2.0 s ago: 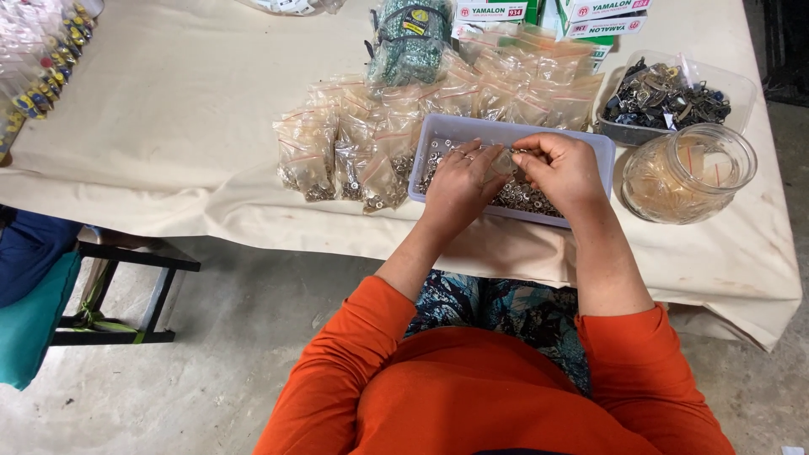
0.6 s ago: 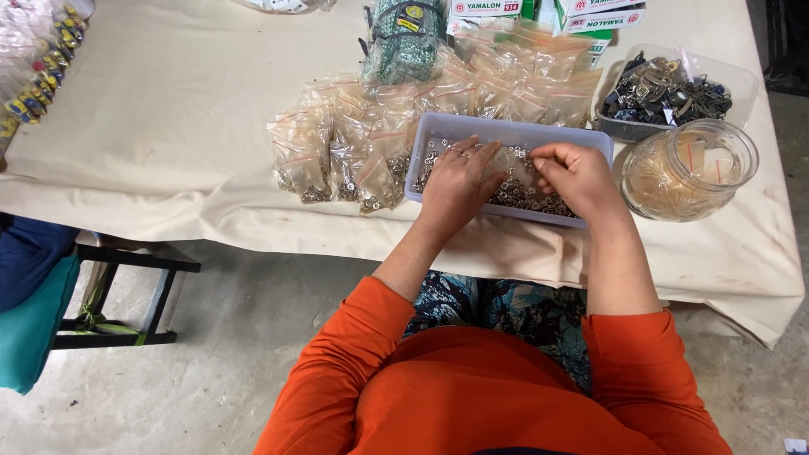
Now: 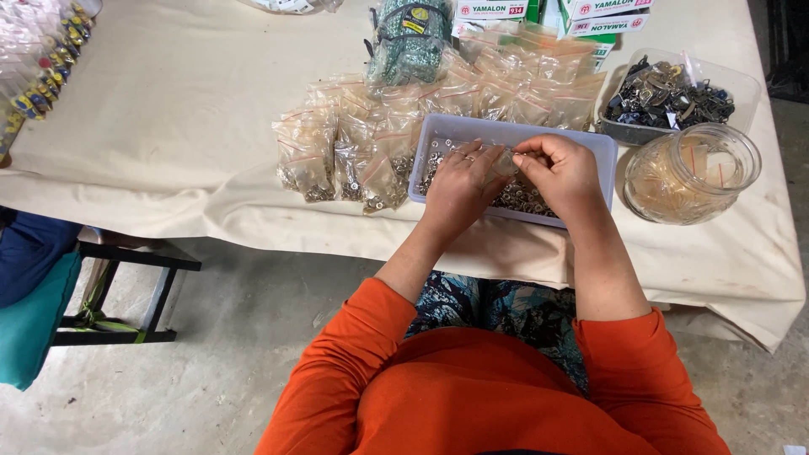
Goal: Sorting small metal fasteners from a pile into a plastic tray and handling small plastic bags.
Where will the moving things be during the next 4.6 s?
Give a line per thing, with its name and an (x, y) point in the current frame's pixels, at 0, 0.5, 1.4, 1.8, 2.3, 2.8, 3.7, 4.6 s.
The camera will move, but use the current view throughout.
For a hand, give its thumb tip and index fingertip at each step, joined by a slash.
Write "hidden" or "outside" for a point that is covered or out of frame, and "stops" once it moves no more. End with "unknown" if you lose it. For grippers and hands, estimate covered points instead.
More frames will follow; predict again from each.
right hand: (518, 162)/(518, 151) (522, 209)/(524, 184) (548, 160)/(546, 155) (524, 158)/(520, 153) (535, 214)/(532, 207) (541, 176)/(541, 169) (513, 160)/(513, 143) (525, 180)/(522, 174)

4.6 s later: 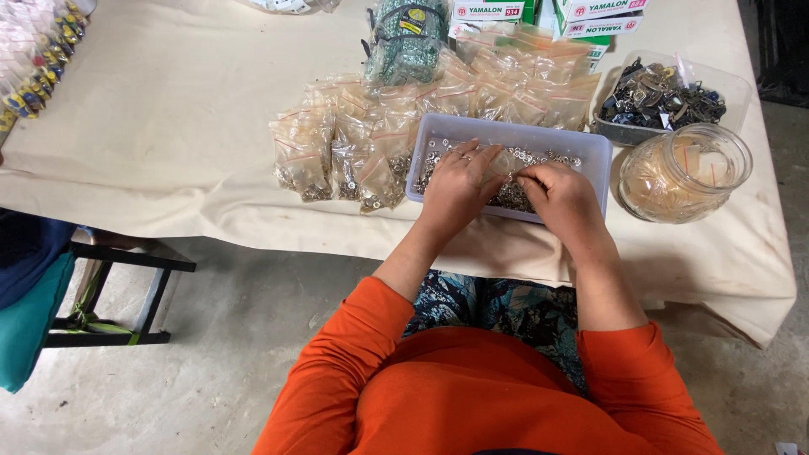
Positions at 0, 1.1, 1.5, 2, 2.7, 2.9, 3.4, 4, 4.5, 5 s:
small clear zip bag: (507, 164) (538, 183) (540, 179) (593, 103) (585, 116) (593, 116) stops
small clear zip bag: hidden hidden hidden hidden hidden hidden hidden (708, 162) (646, 156) (531, 230)
left hand: (504, 179)/(499, 146) (535, 220)/(541, 188) (518, 223)/(513, 181) (469, 242)/(478, 234) (470, 250)/(478, 234) (469, 249)/(479, 234) (470, 249)/(482, 233) (470, 250)/(481, 233) (510, 255)/(521, 213) (494, 197)/(515, 181)
right hand: (521, 179)/(518, 172) (559, 169)/(556, 167) (551, 186)/(548, 180) (607, 99)/(603, 98) (589, 124)/(596, 118) (631, 111)/(631, 97) (698, 175)/(670, 177) (716, 154)/(707, 163) (689, 161)/(671, 165) (560, 232)/(552, 245)

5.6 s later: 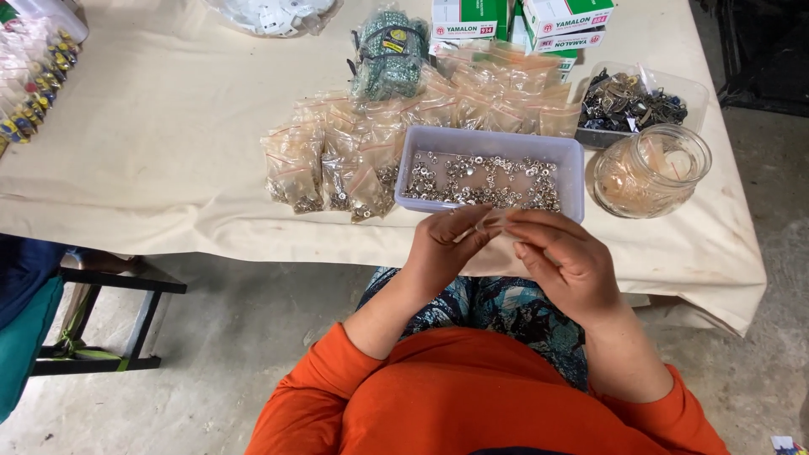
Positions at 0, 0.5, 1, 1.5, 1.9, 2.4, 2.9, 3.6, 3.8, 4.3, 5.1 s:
small clear zip bag: (496, 235) (501, 242) (482, 262) (485, 277) (477, 286) (465, 280) (460, 274) (456, 278) (456, 255) (471, 161) (473, 164)
left hand: (499, 230)/(496, 208) (504, 252)/(497, 205) (497, 276)/(506, 233) (495, 296)/(504, 258) (491, 309)/(504, 273) (482, 295)/(498, 261) (478, 285)/(492, 259) (466, 286)/(484, 265) (464, 261)/(483, 236) (479, 179)/(471, 140) (481, 180)/(472, 145)
right hand: (517, 243)/(507, 226) (521, 239)/(515, 237) (495, 281)/(488, 263) (489, 301)/(475, 270) (486, 315)/(471, 292) (502, 268)/(485, 254) (484, 203)/(483, 185) (494, 209)/(493, 207) (501, 190)/(497, 187) (508, 173)/(505, 166) (509, 167)/(505, 157)

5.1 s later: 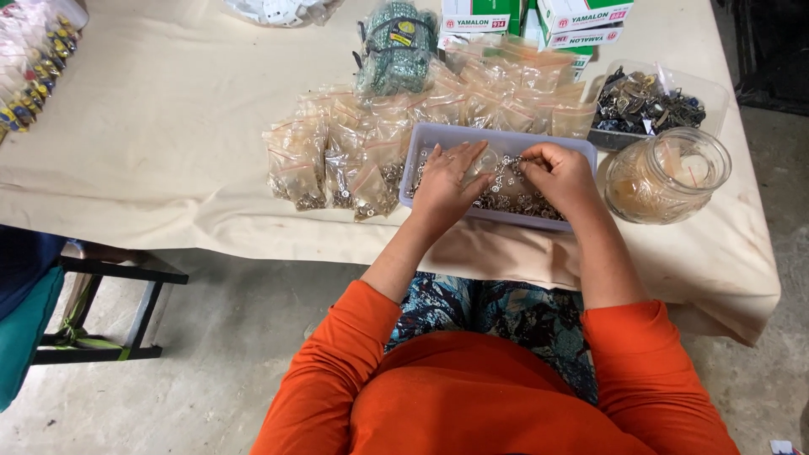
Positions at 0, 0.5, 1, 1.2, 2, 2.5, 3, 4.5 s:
small silver ring fastener: (520, 162) (522, 159) (515, 150) (504, 152) hidden hidden hidden hidden
right hand: (523, 168)/(519, 157) (525, 165)/(521, 156) (520, 162)/(514, 156) (512, 159)/(506, 151) (504, 156)/(498, 149) (516, 153)/(509, 148) (517, 210)/(518, 205) (505, 190)/(500, 172)

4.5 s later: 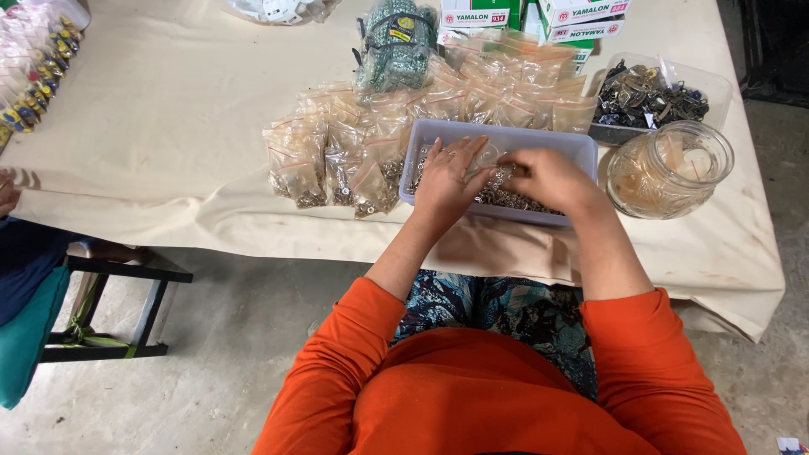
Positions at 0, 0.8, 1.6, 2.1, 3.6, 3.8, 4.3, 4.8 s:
small silver snap fastener: hidden hidden hidden hidden (528, 153) (533, 152) (506, 143) hidden
right hand: (504, 186)/(499, 168) (522, 202)/(511, 198) (518, 156)/(513, 149) (521, 206)/(522, 200) (534, 147)/(533, 141) (538, 149)/(535, 145) (515, 146)/(511, 139) (510, 154)/(502, 146)

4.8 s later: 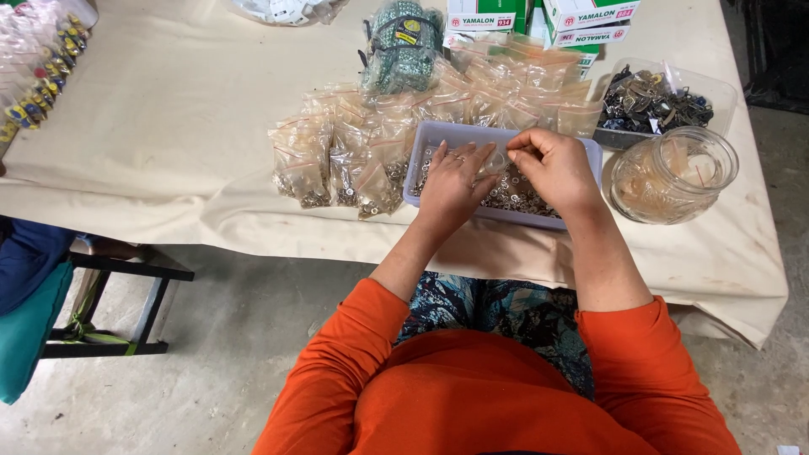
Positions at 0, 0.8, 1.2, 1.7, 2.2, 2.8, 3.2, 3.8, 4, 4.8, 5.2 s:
right hand: (516, 157)/(508, 149) (504, 205)/(504, 180) (509, 200)/(509, 198) (529, 156)/(535, 151) (509, 162)/(507, 155) (513, 183)/(513, 173) (536, 214)/(532, 190) (532, 187)/(525, 180) (536, 174)/(530, 167) (510, 153)/(503, 144) (522, 208)/(522, 200)

